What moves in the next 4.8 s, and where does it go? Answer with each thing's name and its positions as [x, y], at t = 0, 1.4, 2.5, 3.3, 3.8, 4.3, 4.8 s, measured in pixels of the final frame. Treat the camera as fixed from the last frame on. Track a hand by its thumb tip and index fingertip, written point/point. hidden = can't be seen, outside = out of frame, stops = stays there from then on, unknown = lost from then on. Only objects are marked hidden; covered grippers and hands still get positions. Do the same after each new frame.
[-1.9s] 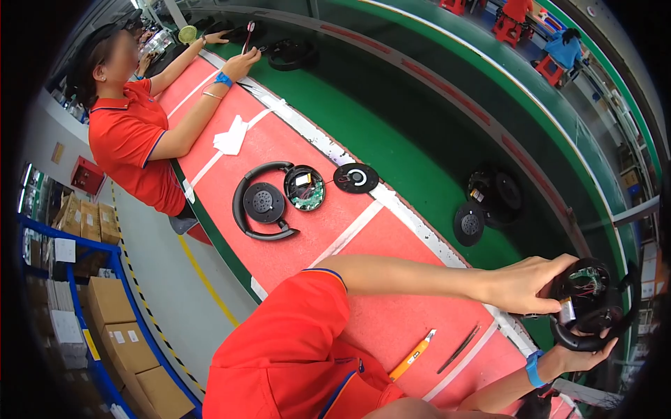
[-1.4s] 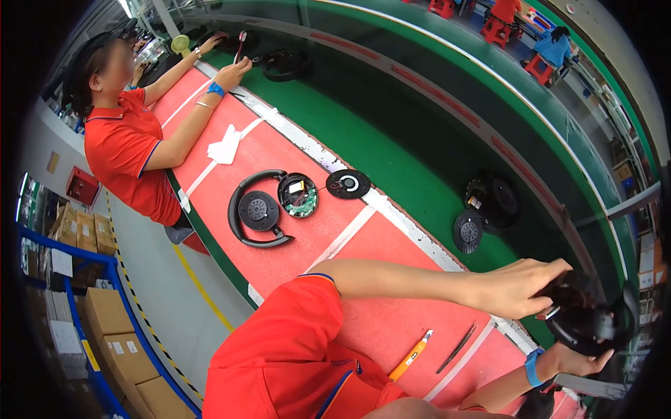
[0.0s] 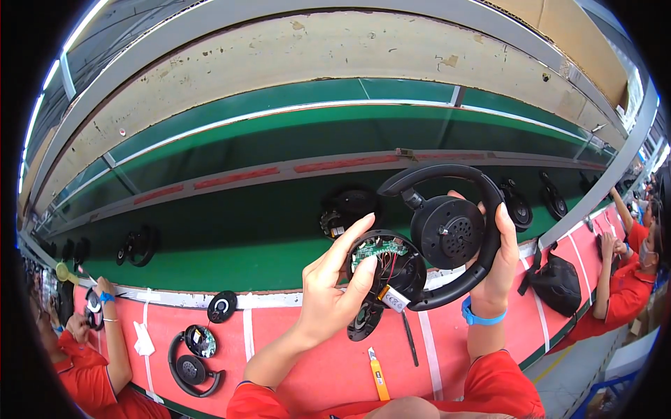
black headphones with open earcup and wired speaker plate: [428, 247] [423, 244] [423, 246] [421, 247] [420, 248] [421, 247] [439, 235]
left hand: [372, 260]/[365, 218] [372, 258]/[365, 214] [371, 259]/[365, 219] [371, 261]/[366, 222] [375, 262]/[365, 222] [374, 264]/[370, 227] [371, 246]/[388, 271]
right hand: [503, 208]/[484, 208] [499, 205]/[474, 197] [498, 205]/[471, 187] [495, 208]/[469, 191] [495, 206]/[468, 187] [492, 210]/[469, 191] [527, 205]/[499, 181]

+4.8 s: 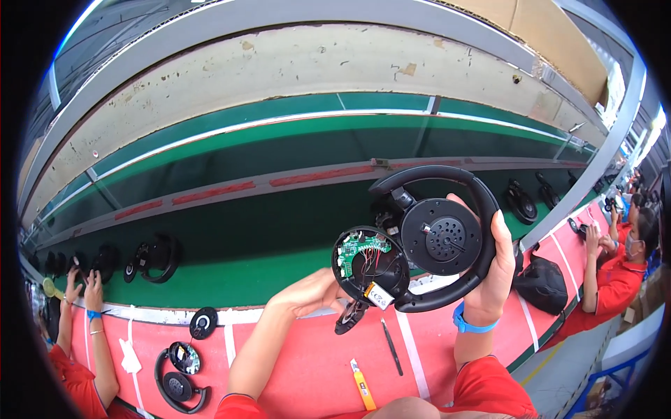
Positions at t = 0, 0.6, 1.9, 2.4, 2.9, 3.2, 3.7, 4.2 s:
black headphones with open earcup and wired speaker plate: [415, 246] [410, 251] [465, 204] [523, 207] hidden hidden hidden hidden
black headphones with open earcup and wired speaker plate: [387, 218] [387, 218] [387, 218] [387, 218] [387, 218] [374, 239] [206, 295] [193, 313]
left hand: [348, 259]/[367, 283] [270, 242]/[266, 216] [309, 258]/[305, 233] [394, 291]/[392, 282] [393, 286]/[385, 286] [382, 277]/[378, 276] [349, 230]/[326, 212] [333, 220]/[337, 230]
right hand: [504, 213]/[475, 190] [503, 220]/[477, 194] [528, 194]/[515, 178] [528, 217]/[539, 224] [471, 214]/[478, 210] [448, 204]/[448, 209] [447, 196]/[445, 195] [462, 190]/[452, 186]

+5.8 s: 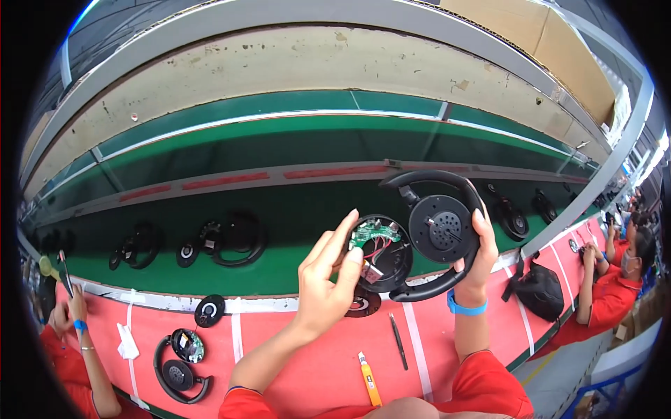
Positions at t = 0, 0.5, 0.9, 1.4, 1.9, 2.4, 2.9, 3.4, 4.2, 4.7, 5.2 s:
black headphones with open earcup and wired speaker plate: [417, 241] [406, 240] [411, 236] [413, 234] [417, 233] [419, 231] [420, 231] [426, 227] [420, 231] [417, 232] [410, 242]
left hand: [354, 251]/[355, 215] [362, 266]/[347, 221] [356, 265]/[342, 211] [352, 263]/[338, 210] [355, 266]/[341, 209] [356, 268]/[341, 210] [370, 284]/[344, 218] [373, 282]/[344, 215] [350, 267]/[342, 218] stops
right hand: [481, 214]/[462, 187] [473, 216]/[456, 183] [468, 213]/[449, 187] [469, 211]/[447, 188] [468, 208]/[445, 187] [470, 210]/[450, 186] [468, 213]/[449, 188] [474, 216]/[452, 190] [469, 211]/[447, 188] [466, 210]/[445, 187] unknown

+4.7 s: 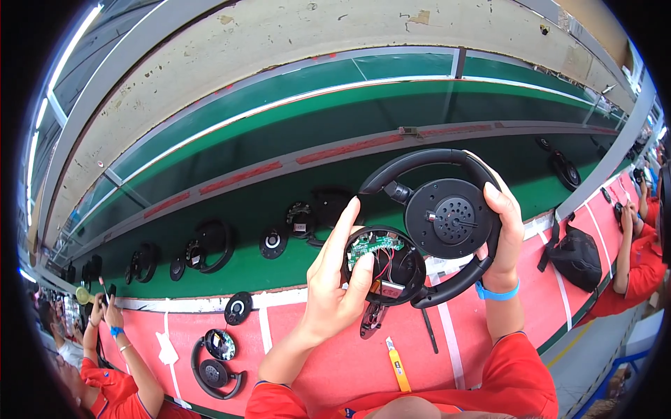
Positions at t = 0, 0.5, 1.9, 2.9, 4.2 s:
black headphones with open earcup and wired speaker plate: [423, 235] [423, 236] [420, 238] [435, 226] [427, 225]
left hand: [366, 260]/[349, 207] [368, 260]/[347, 204] [368, 257]/[343, 202] [383, 296]/[333, 198] [282, 263]/[279, 251]

